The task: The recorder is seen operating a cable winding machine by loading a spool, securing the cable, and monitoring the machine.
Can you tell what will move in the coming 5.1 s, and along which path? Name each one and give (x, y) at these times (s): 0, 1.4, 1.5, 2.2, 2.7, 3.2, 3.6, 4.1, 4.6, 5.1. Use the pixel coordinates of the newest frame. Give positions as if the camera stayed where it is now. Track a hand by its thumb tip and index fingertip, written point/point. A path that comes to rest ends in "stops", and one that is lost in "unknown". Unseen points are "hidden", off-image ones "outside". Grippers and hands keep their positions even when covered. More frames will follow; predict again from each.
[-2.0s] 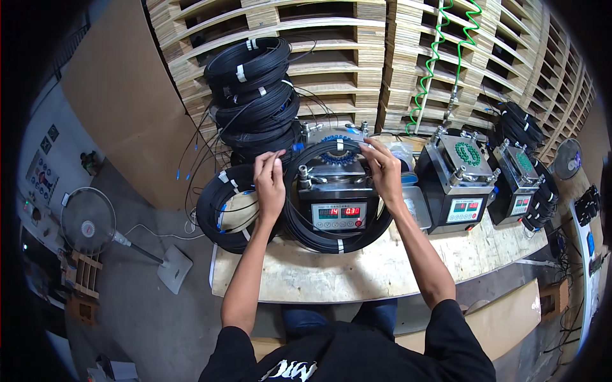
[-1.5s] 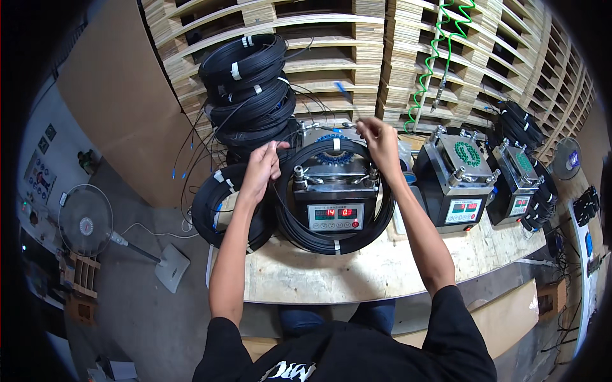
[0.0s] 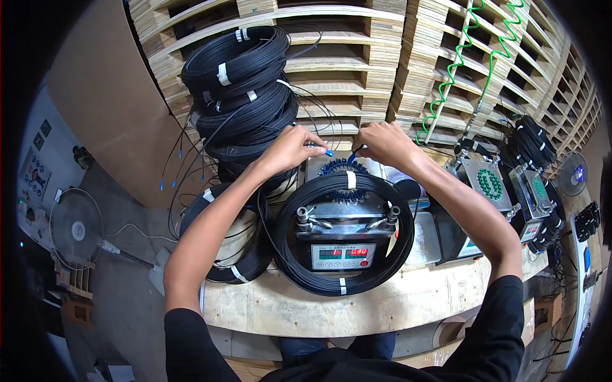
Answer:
left hand: (323, 152)/(323, 146) (335, 157)/(330, 150) (336, 157)/(331, 150) (338, 154)/(338, 145) (339, 158)/(335, 150) (339, 162)/(332, 150) (307, 115)/(324, 139) (318, 122)/(321, 148) (334, 134)/(333, 150) (330, 130)/(330, 150)
right hand: (360, 155)/(358, 150) (361, 159)/(355, 157) (361, 158)/(355, 156) (358, 158)/(354, 157) (360, 157)/(355, 155) (354, 158)/(352, 157) (351, 141)/(352, 141) (387, 139)/(379, 139) (384, 137)/(381, 141) (386, 133)/(377, 130)

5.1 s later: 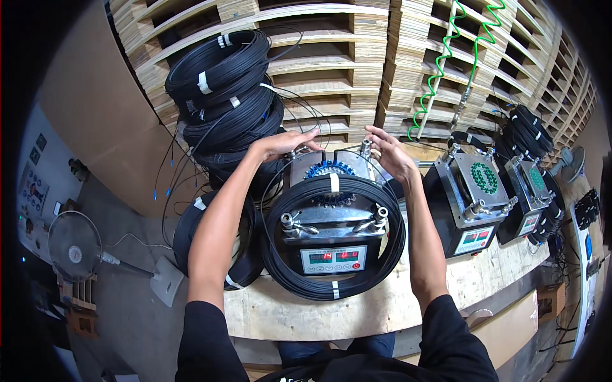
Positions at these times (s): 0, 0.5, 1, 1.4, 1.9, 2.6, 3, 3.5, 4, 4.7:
metal clamp lever: (303, 229) (303, 229) (303, 229) (303, 229) (303, 229) (291, 238) (280, 232) (280, 225) stops
metal clamp lever: (367, 224) (367, 224) (367, 224) (367, 224) (367, 224) (370, 224) (372, 225) (372, 226) (381, 230) (391, 221)
left hand: (317, 131)/(319, 151) (317, 128)/(321, 151) (287, 134)/(292, 130) (280, 133)/(286, 131) (285, 138)/(281, 132) (312, 242)/(297, 234) (289, 234)/(281, 228) (281, 237)/(276, 225) (276, 231)/(273, 227) (276, 232)/(275, 229)
right hand: (375, 131)/(367, 128) (372, 133)/(363, 128) (387, 149)/(390, 136) (387, 164)/(387, 149) (385, 167)/(379, 158) (380, 226)/(375, 212) (370, 234)/(370, 217) (366, 235)/(367, 215) (378, 236)/(390, 229) (400, 214)/(405, 212)

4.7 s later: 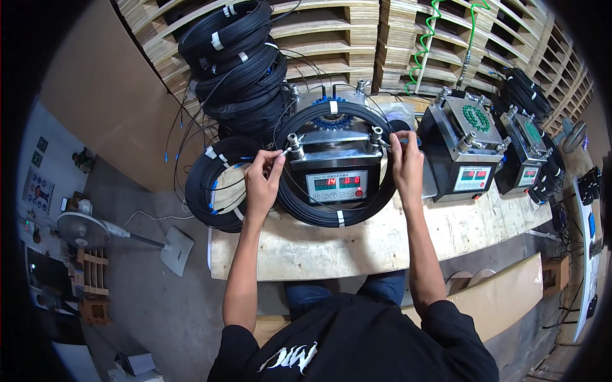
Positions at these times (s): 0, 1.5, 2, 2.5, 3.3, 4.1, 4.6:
left hand: (283, 157)/(281, 157) (281, 154)/(280, 152) (281, 157)/(281, 154) (281, 157)/(280, 153) (267, 96)/(271, 103) (280, 90)/(280, 92) (271, 115)/(279, 112)
right hand: (394, 138)/(399, 138) (363, 221)/(354, 191) (368, 218)/(355, 193) (367, 205)/(366, 180) (387, 81)/(381, 81) (363, 78)/(363, 86) (396, 92)/(389, 89)

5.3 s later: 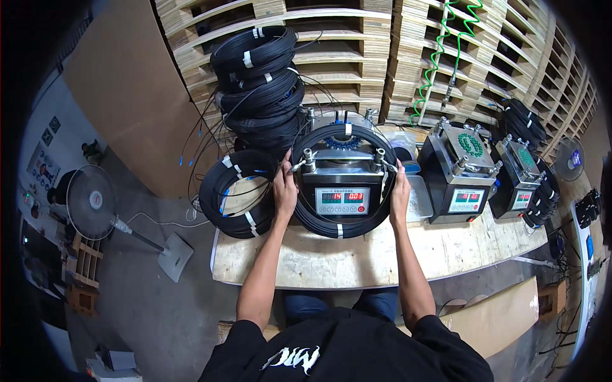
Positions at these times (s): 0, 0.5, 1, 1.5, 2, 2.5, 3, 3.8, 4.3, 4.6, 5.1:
left hand: (287, 163)/(289, 150) (282, 129)/(295, 135) (302, 109)/(304, 123) (306, 110)/(311, 123) (307, 108)/(309, 119) (304, 110)/(306, 123) (304, 110)/(311, 126) (303, 111)/(309, 125) (318, 106)/(306, 112) (310, 117)/(298, 116) (302, 109)/(305, 117)
right hand: (403, 168)/(394, 159) (406, 132)/(392, 136) (379, 109)/(369, 114) (378, 110)/(376, 119) (385, 107)/(372, 113) (383, 106)/(375, 111) (378, 110)/(374, 116) (381, 110)/(373, 117) (366, 107)/(369, 109) (366, 108)/(366, 111) (374, 110)/(372, 113)

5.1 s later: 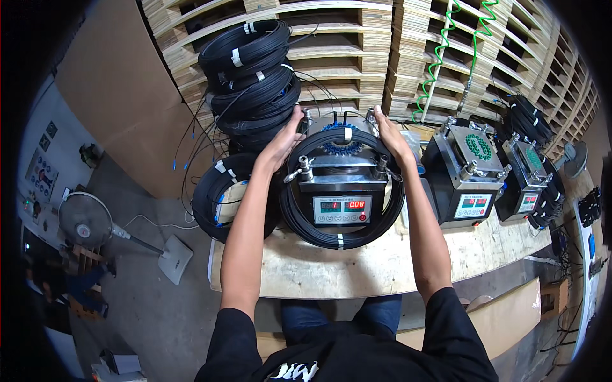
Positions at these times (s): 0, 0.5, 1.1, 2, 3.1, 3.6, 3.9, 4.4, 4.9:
left hand: (296, 109)/(301, 117) (303, 106)/(307, 116) (279, 108)/(297, 119) (281, 111)/(297, 123) (270, 114)/(286, 122) (282, 111)/(307, 121) stops
right hand: (376, 109)/(374, 111) (380, 108)/(373, 108) (393, 107)/(379, 115) (402, 110)/(385, 116) (401, 109)/(384, 112) (397, 109)/(377, 115) (395, 109)/(374, 114) (398, 108)/(375, 117) (408, 110)/(380, 116)

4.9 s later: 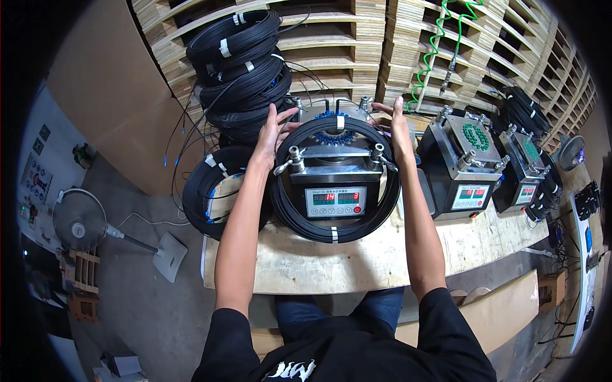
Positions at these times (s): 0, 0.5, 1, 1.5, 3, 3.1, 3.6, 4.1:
left hand: (272, 104)/(295, 112) (266, 105)/(290, 111) (266, 109)/(288, 114) (269, 103)/(293, 107) (265, 103)/(286, 103) (261, 104)/(282, 104) (266, 104)/(284, 104) (288, 97)/(295, 105)
right hand: (402, 98)/(373, 104) (397, 96)/(367, 104) (396, 97)/(370, 106) (405, 99)/(378, 103) (398, 99)/(383, 99) (394, 98)/(380, 100) (397, 99)/(385, 99) (375, 95)/(370, 98)

